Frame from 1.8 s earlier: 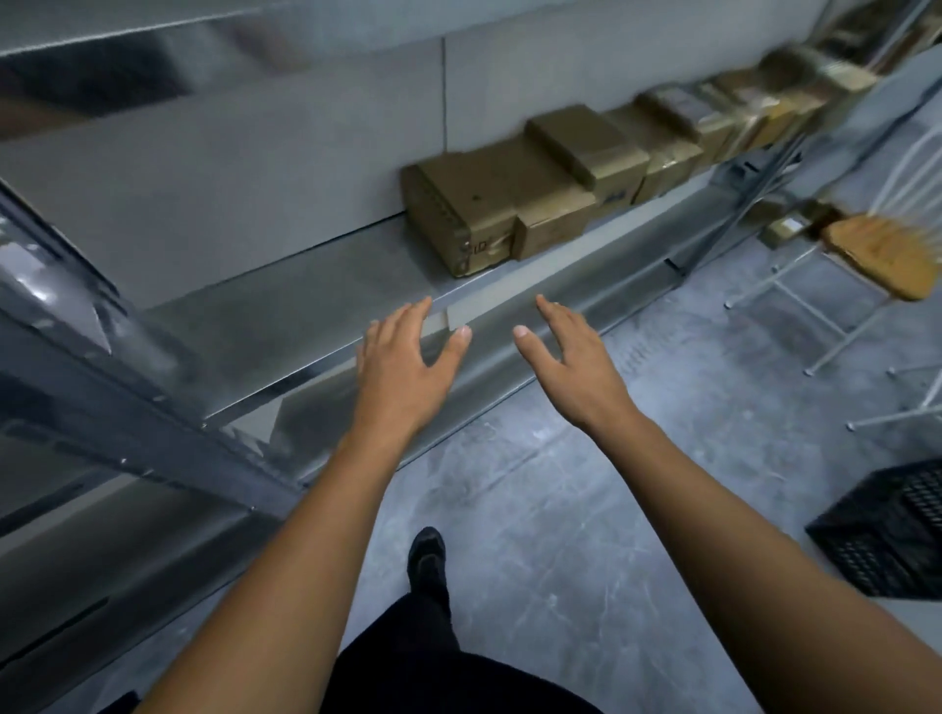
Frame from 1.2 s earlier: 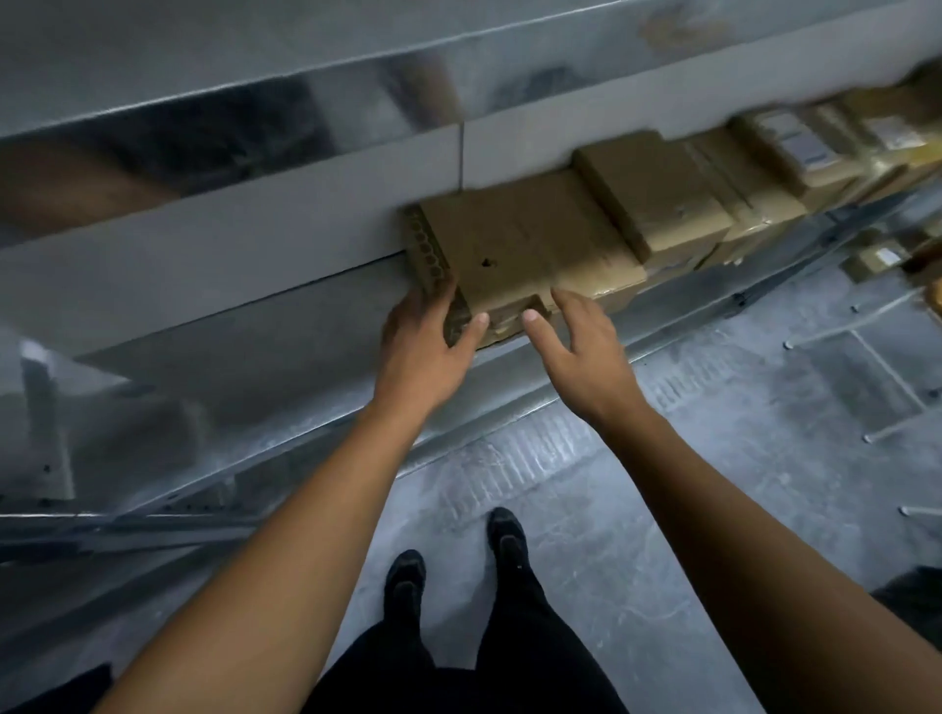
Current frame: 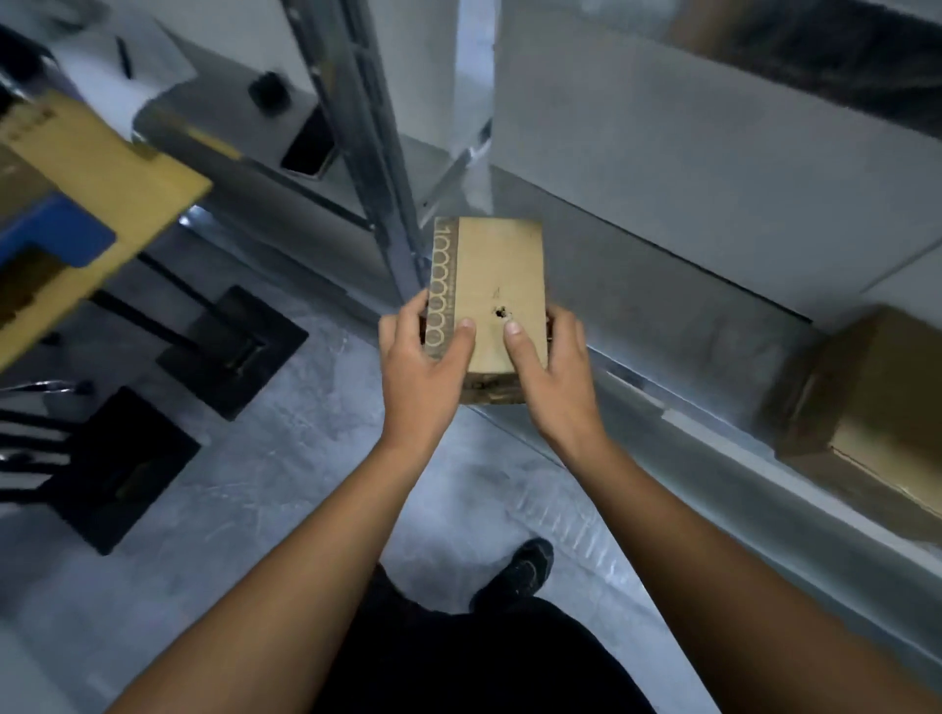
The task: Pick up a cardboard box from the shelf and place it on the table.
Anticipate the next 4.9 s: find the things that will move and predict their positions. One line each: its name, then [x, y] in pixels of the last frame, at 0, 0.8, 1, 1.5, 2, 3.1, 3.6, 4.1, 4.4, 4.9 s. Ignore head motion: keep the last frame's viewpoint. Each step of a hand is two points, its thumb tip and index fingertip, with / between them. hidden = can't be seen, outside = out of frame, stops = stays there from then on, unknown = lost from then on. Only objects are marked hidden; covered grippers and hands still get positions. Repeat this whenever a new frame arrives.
cardboard box with loop-patterned tape: [489, 305] [26, 309] outside outside outside outside outside stops
left hand: [466, 323]/[434, 292] outside outside outside outside outside outside outside [61, 299]/[110, 242] [455, 546]/[498, 464]
right hand: [511, 325]/[527, 309] outside outside outside outside outside outside outside [129, 329]/[214, 310] [532, 664]/[629, 651]

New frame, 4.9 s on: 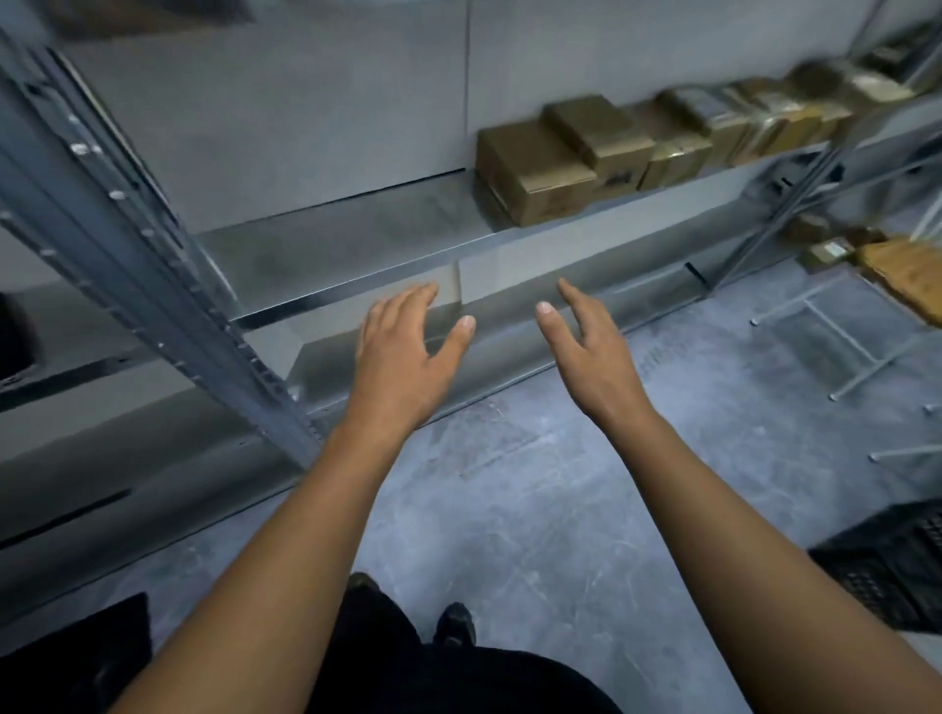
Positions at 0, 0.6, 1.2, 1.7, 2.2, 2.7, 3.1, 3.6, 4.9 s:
cardboard box with green-printed tape: [533, 172] [533, 172] [527, 168] [524, 186] [427, 236] [145, 407] outside outside hidden
left hand: [465, 318]/[433, 288] [532, 192]/[511, 177] [536, 185]/[521, 179] [537, 192]/[514, 196] [446, 249]/[387, 261] [169, 444]/[79, 482] outside outside unknown
right hand: [541, 305]/[558, 277] [594, 198]/[610, 194] [577, 167]/[590, 172] [556, 166]/[559, 180] [458, 233]/[465, 226] [193, 393]/[199, 360] outside outside unknown

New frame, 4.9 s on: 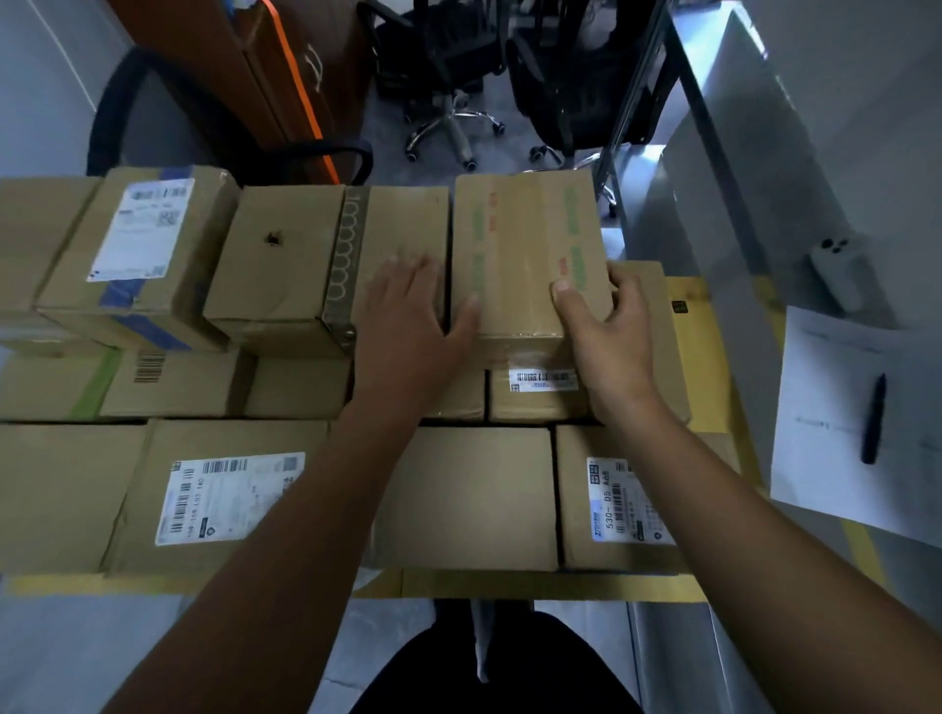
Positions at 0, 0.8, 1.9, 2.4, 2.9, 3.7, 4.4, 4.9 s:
left hand: [470, 296]/[431, 264] [564, 361]/[541, 304] unknown
right hand: [555, 281]/[583, 263] [689, 348]/[698, 321] unknown

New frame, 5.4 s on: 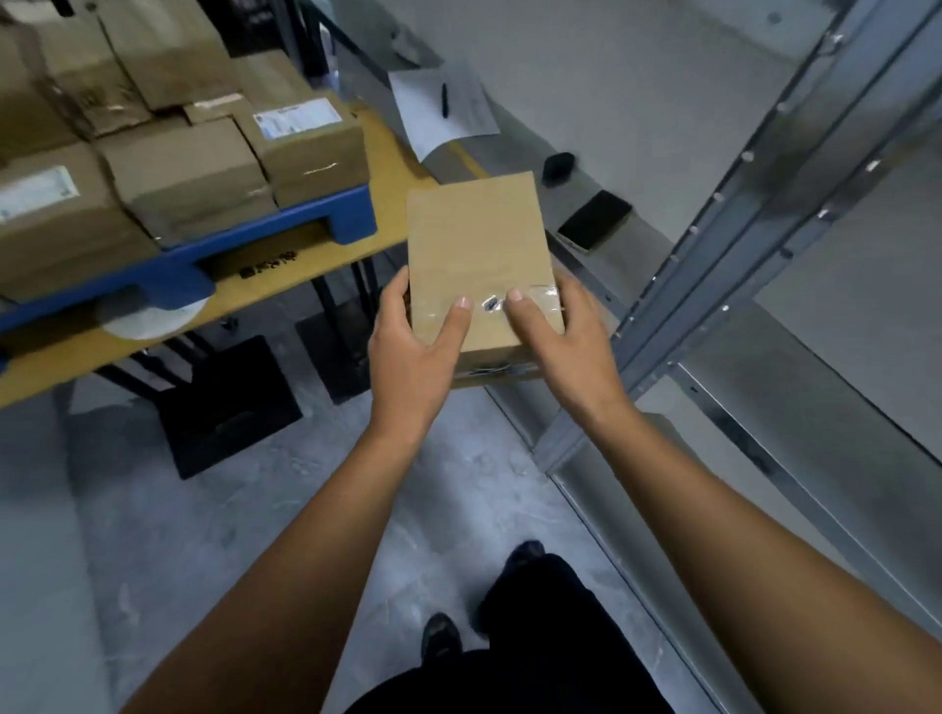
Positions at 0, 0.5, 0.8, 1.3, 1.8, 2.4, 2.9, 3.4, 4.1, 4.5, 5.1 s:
tall cardboard box with small hole: [483, 275] [379, 129] [341, 66] [280, 18] [265, 35] stops
left hand: [463, 298]/[416, 263] [359, 116]/[316, 102] [294, 32]/[261, 34] outside [226, 16]/[197, 19] outside [320, 56]/[311, 43] [512, 196]/[525, 172] outside outside outside
right hand: [513, 291]/[531, 266] [402, 108]/[411, 115] [363, 34]/[370, 42] outside [276, 7]/[278, 15] outside/[309, 5] [355, 75]/[396, 75] [545, 226]/[596, 223] outside outside outside

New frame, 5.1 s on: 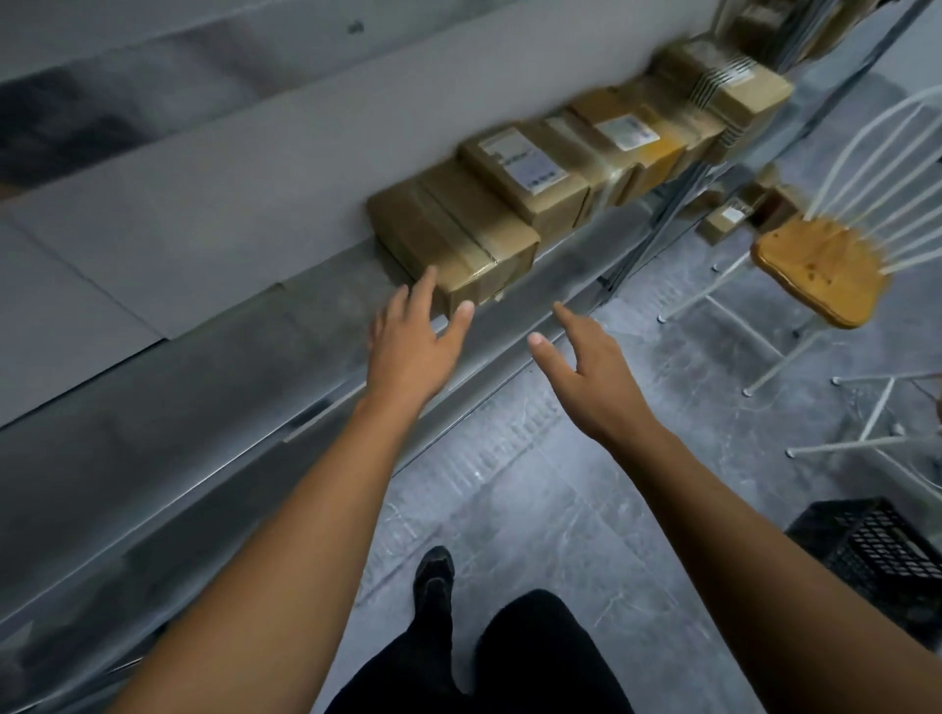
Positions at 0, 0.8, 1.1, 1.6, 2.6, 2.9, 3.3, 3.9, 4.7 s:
cardboard box with taped center seam: [452, 236] [446, 264] [370, 351] outside hidden hidden hidden hidden hidden
left hand: [464, 303]/[429, 267] [465, 282]/[431, 289] [394, 384]/[344, 383] outside unknown
right hand: [534, 334]/[556, 300] [499, 248]/[509, 245] [412, 339]/[431, 322] outside unknown

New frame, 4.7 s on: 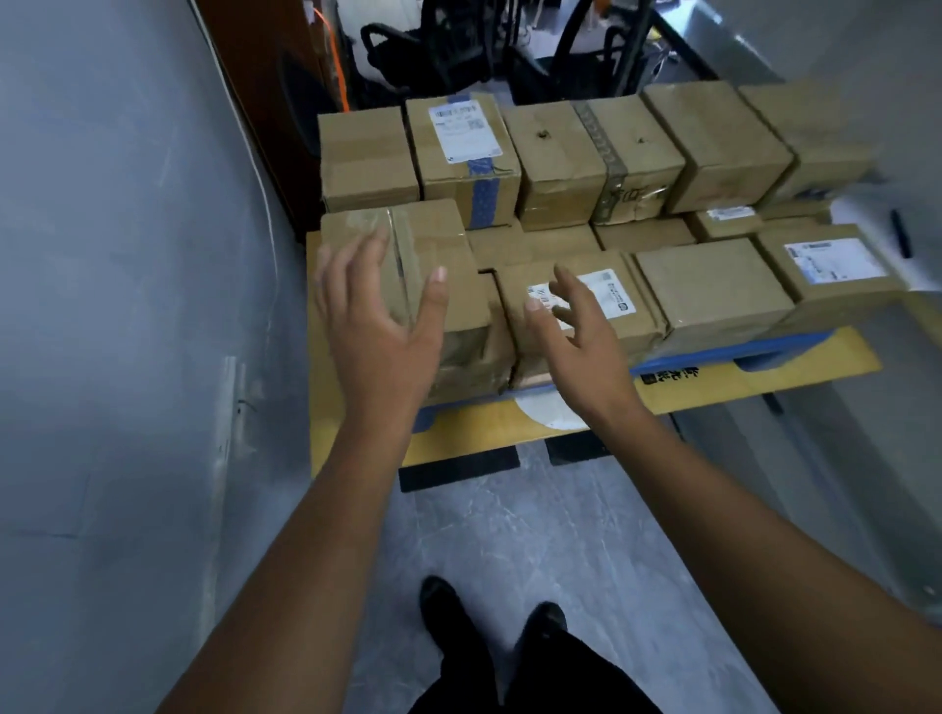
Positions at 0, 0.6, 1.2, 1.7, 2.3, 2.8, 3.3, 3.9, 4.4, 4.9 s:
left hand: [433, 270]/[382, 232] outside outside unknown
right hand: [534, 298]/[561, 262] outside outside unknown

